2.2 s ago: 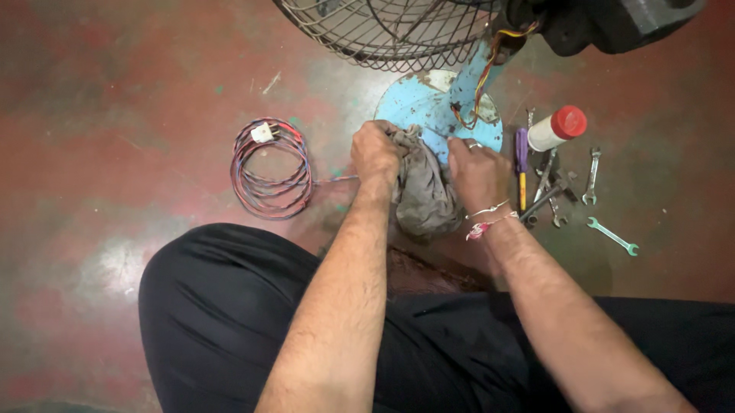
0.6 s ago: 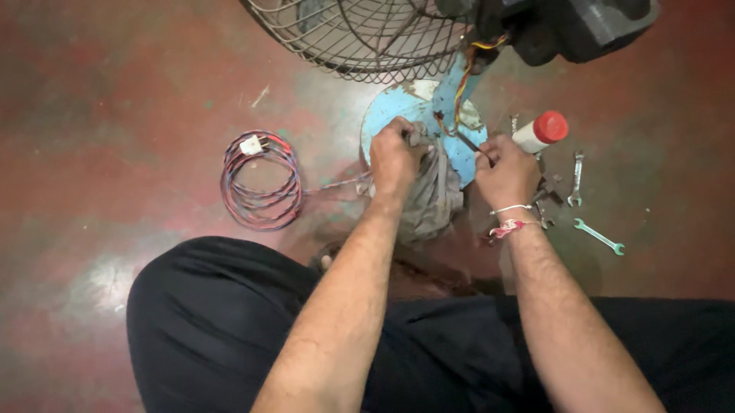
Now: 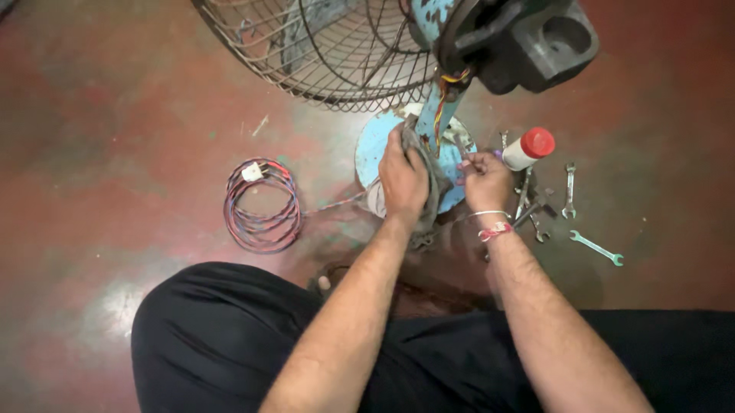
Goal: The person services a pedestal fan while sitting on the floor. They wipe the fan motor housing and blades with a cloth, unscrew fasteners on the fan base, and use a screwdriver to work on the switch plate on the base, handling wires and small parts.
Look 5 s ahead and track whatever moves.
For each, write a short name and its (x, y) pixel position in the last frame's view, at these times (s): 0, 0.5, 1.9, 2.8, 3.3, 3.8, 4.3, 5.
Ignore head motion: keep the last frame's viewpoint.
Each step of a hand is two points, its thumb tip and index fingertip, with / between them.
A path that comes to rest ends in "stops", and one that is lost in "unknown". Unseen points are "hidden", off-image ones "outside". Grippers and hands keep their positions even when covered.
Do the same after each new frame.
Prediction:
light blue pedestal fan: (440, 103) (435, 106) (431, 95) (417, 92) (414, 85) (411, 93) (416, 86) (415, 83)
grey cloth rag: (427, 189) (412, 216) stops
thin flat metal tool: (467, 157) (453, 139) hidden (460, 153) hidden hidden hidden hidden
left hand: (407, 146)/(398, 123) (454, 141)/(407, 117) (448, 109)/(359, 117) (432, 117)/(415, 85) (416, 134)/(378, 111) (408, 184)/(340, 167) (390, 179)/(340, 138) (425, 149)/(409, 140)
right hand: (463, 152)/(463, 148) (445, 126)/(438, 119) (433, 111)/(424, 103) (460, 147)/(457, 148) (457, 127)/(463, 122) (439, 116)/(457, 123) (439, 131)/(449, 145) (480, 127)/(465, 130)

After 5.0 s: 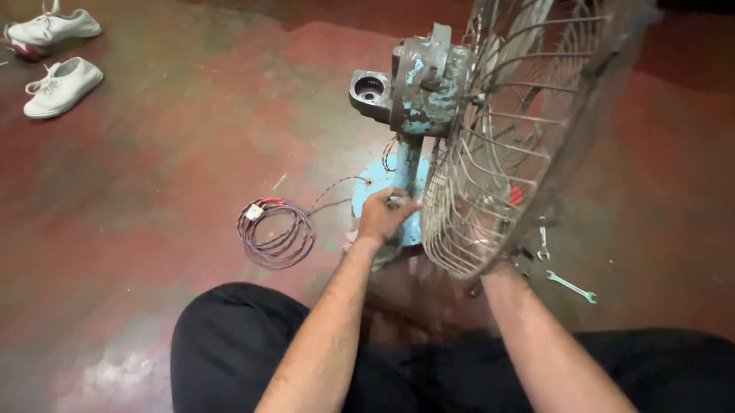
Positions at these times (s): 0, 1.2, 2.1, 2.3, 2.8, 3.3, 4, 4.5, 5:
light blue pedestal fan: (410, 149) (404, 162) (424, 174) (432, 170) (426, 158) (424, 156) (424, 162) (421, 166) (425, 171)
thin flat metal tool: hidden hidden (460, 179) (471, 184) hidden hidden (492, 166) (456, 184) (472, 195)
left hand: (419, 204)/(406, 196) (402, 191)/(392, 195) (402, 219)/(363, 199) (408, 215)/(370, 191) (393, 203)/(364, 193) (415, 220)/(389, 187) (410, 229)/(378, 191) (411, 227)/(363, 206) (405, 226)/(368, 197)
right hand: (466, 185)/(454, 188) (454, 190)/(464, 191) (444, 176)/(458, 174) (456, 178)/(472, 184) (451, 192)/(469, 216) (456, 194)/(465, 188) (471, 148)/(478, 157) (438, 191)/(460, 189) (440, 198)/(469, 194)

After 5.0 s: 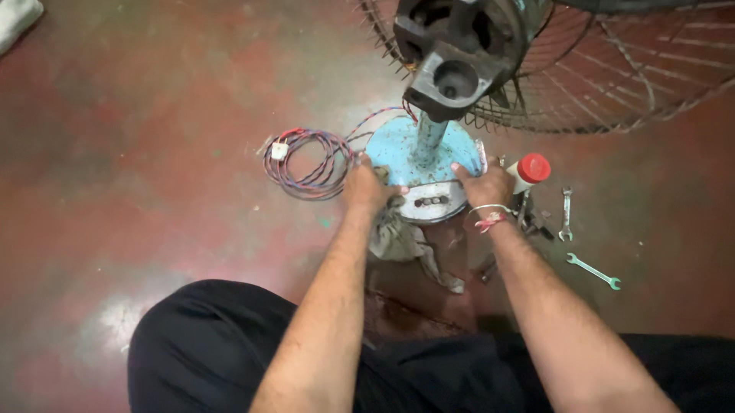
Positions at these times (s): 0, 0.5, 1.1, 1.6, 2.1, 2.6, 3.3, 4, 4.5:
thin flat metal tool: (482, 158) (487, 168) (479, 186) (479, 186) (473, 186) (475, 185) (474, 185) (475, 184) (447, 188)
left hand: (406, 191)/(367, 158) (407, 184)/(375, 169) (400, 198)/(365, 176) (410, 213)/(355, 169) (406, 210)/(358, 167) (408, 210)/(356, 166) (408, 209)/(357, 164) (409, 211)/(362, 169) (404, 212)/(366, 169)
right hand: (447, 162)/(479, 157) (464, 167)/(490, 172) (473, 190)/(474, 177) (479, 187)/(474, 178) (470, 189)/(467, 179) (473, 186)/(471, 178) (473, 187)/(467, 180) (471, 186)/(466, 178) (458, 186)/(448, 183)

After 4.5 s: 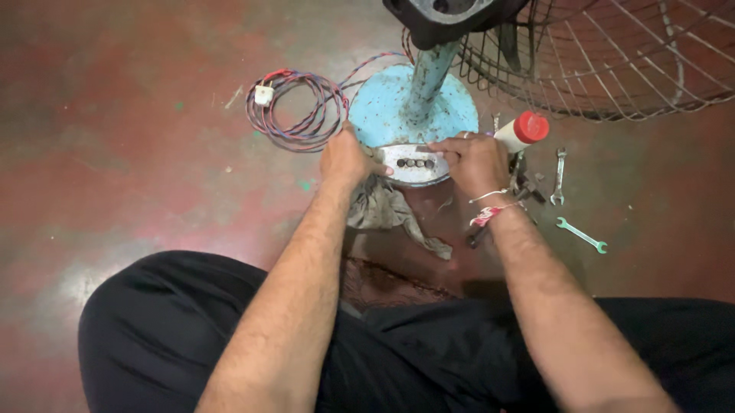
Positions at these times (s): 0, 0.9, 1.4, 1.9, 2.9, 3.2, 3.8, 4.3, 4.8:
thin flat metal tool: (434, 149) (464, 147) (452, 148) (453, 142) (434, 144) (429, 141) (423, 141) stops
right hand: (446, 147)/(436, 144) (458, 151)/(458, 139) (452, 152)/(453, 141) (448, 148)/(449, 138) (435, 146)/(432, 141) (434, 142)/(429, 141) (433, 140)/(425, 138) (424, 144)/(416, 139) (431, 140)/(425, 140)

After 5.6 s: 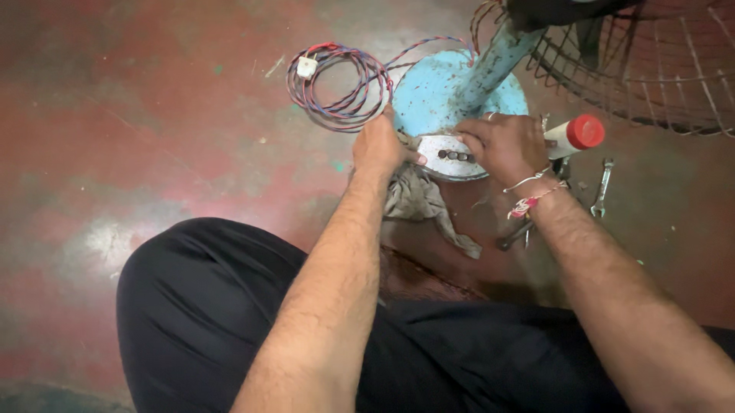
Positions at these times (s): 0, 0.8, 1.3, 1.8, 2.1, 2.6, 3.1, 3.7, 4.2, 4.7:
thin flat metal tool: (457, 133) (446, 134) (437, 134) stops
right hand: (460, 138)/(461, 130) (456, 139)/(446, 135) (452, 139)/(443, 137) (452, 138)/(440, 136) (452, 137)/(440, 135) (449, 137)/(438, 135) (447, 140)/(440, 137) (445, 142)/(439, 138) (449, 135)/(436, 135) (443, 140)/(438, 135)

